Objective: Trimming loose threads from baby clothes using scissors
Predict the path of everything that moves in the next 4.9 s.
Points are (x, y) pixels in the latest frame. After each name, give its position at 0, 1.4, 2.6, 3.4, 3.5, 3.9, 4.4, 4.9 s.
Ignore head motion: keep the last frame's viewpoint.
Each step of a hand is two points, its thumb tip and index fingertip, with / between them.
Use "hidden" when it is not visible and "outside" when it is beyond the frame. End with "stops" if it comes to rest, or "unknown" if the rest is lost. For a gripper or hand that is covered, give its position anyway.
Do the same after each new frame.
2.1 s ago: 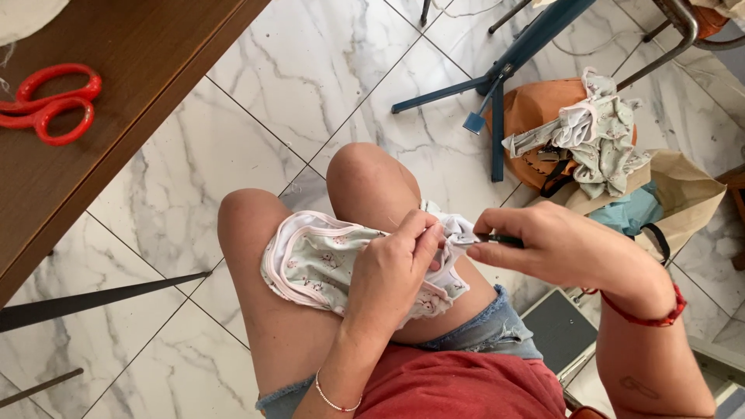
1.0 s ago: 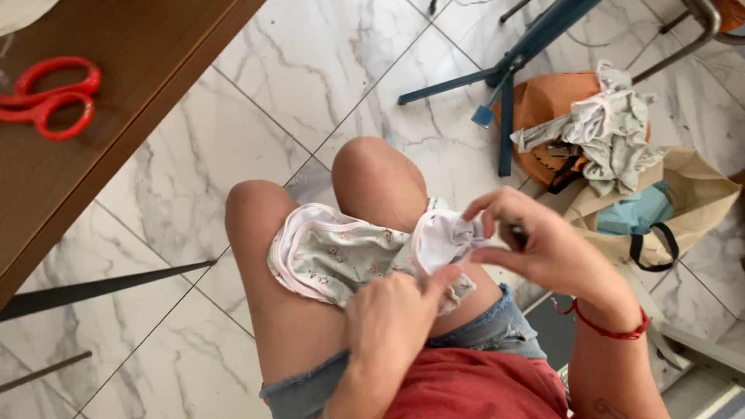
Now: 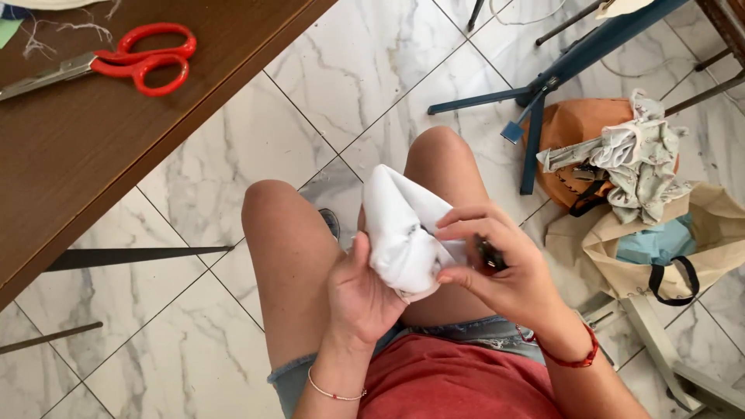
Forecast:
dark green thread snips: (489, 254) outside (541, 217) (495, 228) (486, 229) (495, 227) (525, 220) (606, 183)
green floral baby garment with white lining: (405, 233) (343, 204) (443, 208) (442, 205) (444, 207) (447, 207) (449, 213) (447, 219)
left hand: (360, 235)/(385, 199) (266, 242)/(311, 167) (473, 245)/(446, 213) (465, 213)/(450, 212) (464, 213)/(449, 206) (470, 222)/(442, 203) (465, 216)/(442, 204) (417, 205)/(432, 202)
right hand: (439, 274)/(439, 241) outside (501, 208)/(508, 219) (487, 238)/(487, 249) (481, 238)/(488, 253) (484, 234)/(494, 255) (493, 221)/(486, 207) (586, 174)/(570, 172)

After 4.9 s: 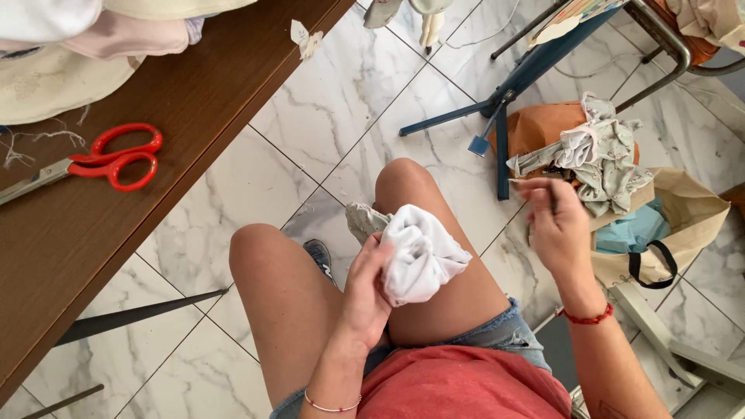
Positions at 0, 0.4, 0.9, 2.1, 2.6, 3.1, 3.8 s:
dark green thread snips: (551, 198) (473, 240) (486, 250) hidden (514, 153) (524, 137) (540, 112)
green floral baby garment with white lining: (413, 250) (424, 250) (420, 269) (625, 152) hidden hidden hidden
left hand: (384, 241)/(399, 235) (390, 257)/(418, 230) (398, 305)/(391, 238) (424, 110)/(438, 86) unknown
right hand: (532, 192)/(519, 190) (453, 253)/(453, 261) (471, 274)/(469, 277) (638, 126)/(629, 138) (483, 155)/(478, 157) (520, 122)/(513, 121) (522, 105)/(497, 121)

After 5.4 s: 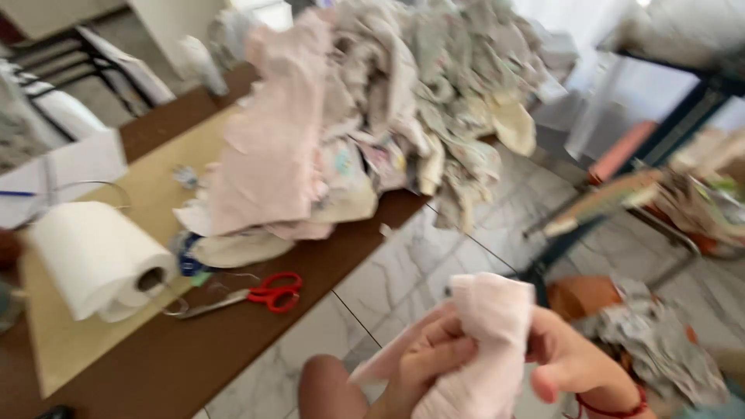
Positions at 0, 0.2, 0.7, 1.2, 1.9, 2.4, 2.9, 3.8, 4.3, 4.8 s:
dark green thread snips: hidden (584, 380) (504, 395) (503, 383) (499, 381) (511, 380) outside outside (522, 413) (503, 408)
pale pink baby pants: (471, 349) (504, 407) (470, 383) (467, 387) (467, 386) (465, 385) (459, 371) (475, 373) (474, 379) (475, 379)
left hand: (470, 349)/(500, 325) (479, 379)/(491, 363) (456, 398)/(462, 392) (444, 387)/(449, 386) (462, 407)/(448, 394) (464, 411)/(458, 412) (462, 406)/(462, 408) (479, 408)/(474, 406) (465, 399)/(462, 400) outside
right hand: (539, 383)/(454, 325) (556, 406)/(546, 379) (475, 406)/(483, 399) (478, 389)/(483, 387) (478, 388)/(479, 387) (492, 385)/(487, 379) outside outside (501, 415)/outside (489, 415)/outside

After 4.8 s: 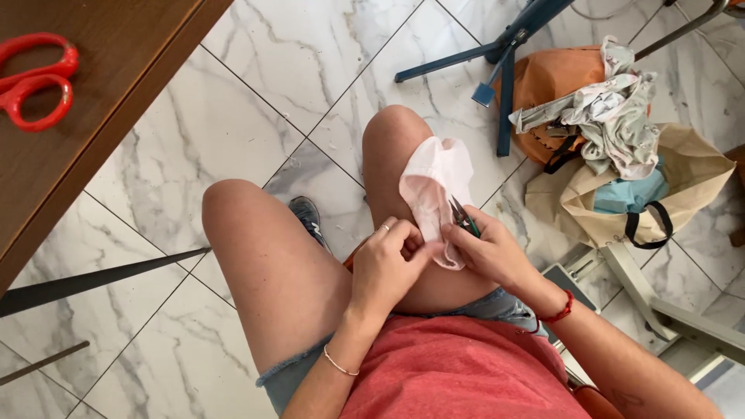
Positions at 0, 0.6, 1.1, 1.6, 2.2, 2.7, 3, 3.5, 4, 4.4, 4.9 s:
dark green thread snips: (463, 218) (464, 222) (471, 207) (448, 239) (467, 252) (538, 186) (477, 266) (455, 277) (454, 248) (443, 243) (439, 240)
pale pink baby pants: (438, 196) (439, 199) (439, 197) (440, 197) (449, 196) (462, 202) (438, 203) (438, 208) (437, 207) (442, 201) (441, 201)
left hand: (445, 255)/(417, 243) (441, 253)/(418, 255) (438, 235)/(429, 236) (433, 233)/(427, 234) (402, 218)/(438, 200) (436, 212)/(431, 214) (400, 221)/(389, 227) (409, 244)/(413, 246) (419, 246)/(419, 241) (427, 246)/(428, 245) (428, 246)/(429, 246)
right hand: (445, 226)/(456, 239) (446, 229)/(456, 238) (468, 224)/(460, 236) (457, 252)/(467, 250) (438, 267)/(465, 251) (504, 207)/(531, 206) (445, 272)/(478, 277) (440, 288)/(434, 256) (454, 257)/(450, 254) (447, 255)/(448, 262) (447, 251)/(444, 260)

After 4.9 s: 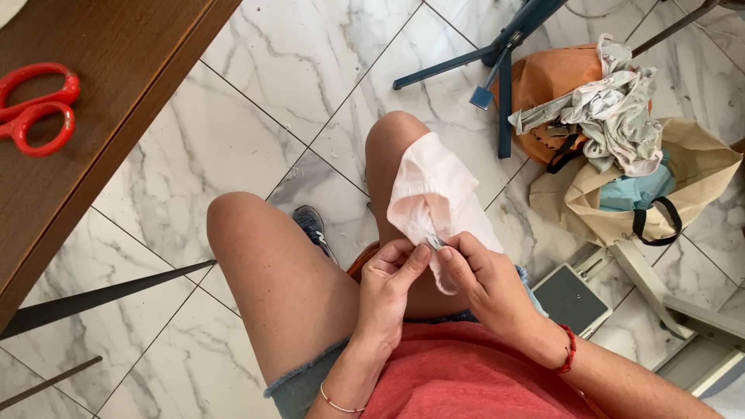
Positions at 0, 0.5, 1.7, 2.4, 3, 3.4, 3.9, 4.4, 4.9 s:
dark green thread snips: (438, 243) (439, 245) (444, 239) (442, 239) (453, 235) (480, 223) (642, 269) (538, 191) (540, 181)
pale pink baby pants: (438, 204) (437, 205) (434, 201) (437, 201) (438, 204) (434, 209) (520, 229) (421, 230) (437, 220)
left hand: (426, 249)/(427, 250) (417, 233)/(422, 244) (419, 236)/(427, 247) (425, 242)/(427, 240) (423, 241)/(426, 241) (411, 236)/(416, 244) (451, 261)/(435, 273) (337, 229)/(324, 201) (476, 231)/(480, 201)
right hand: (445, 254)/(443, 263) (447, 250)/(445, 261) (442, 245)/(447, 246) (441, 243)/(447, 246) (445, 238)/(455, 255) (451, 216)/(480, 228) (596, 253)/(639, 275) (506, 203)/(531, 208) (493, 196)/(535, 202)

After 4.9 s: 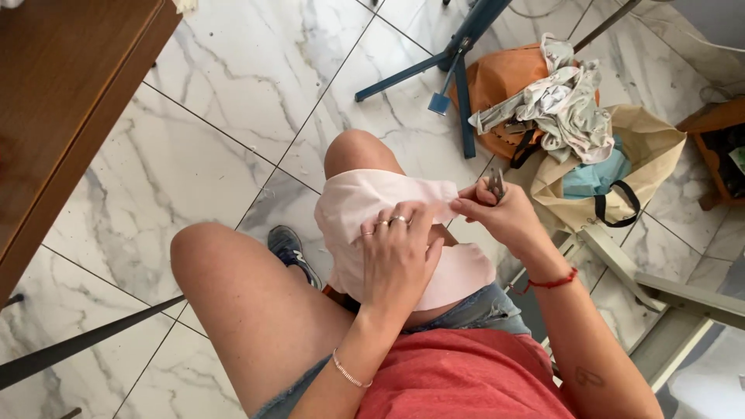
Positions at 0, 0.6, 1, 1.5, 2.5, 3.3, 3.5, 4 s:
dark green thread snips: (496, 185) (545, 175) (469, 211) (451, 211) (478, 182) (472, 203) (464, 215) (463, 221)
pale pink baby pants: (402, 233) (410, 249) (411, 251) (407, 251) (407, 253) stops
left hand: (439, 240)/(439, 211) (434, 220)/(425, 221) (415, 204)/(414, 216) (408, 201)/(413, 217) (412, 211)/(418, 225) (427, 217)/(421, 222) (429, 230)/(425, 232) (432, 235)/(434, 235)
right hand: (454, 203)/(494, 205) (478, 180)/(531, 201) (462, 215)/(464, 206) (452, 214)/(457, 218) (470, 191)/(463, 185) (462, 213)/(470, 203) (462, 220)/(472, 209) (461, 233)/(473, 223)

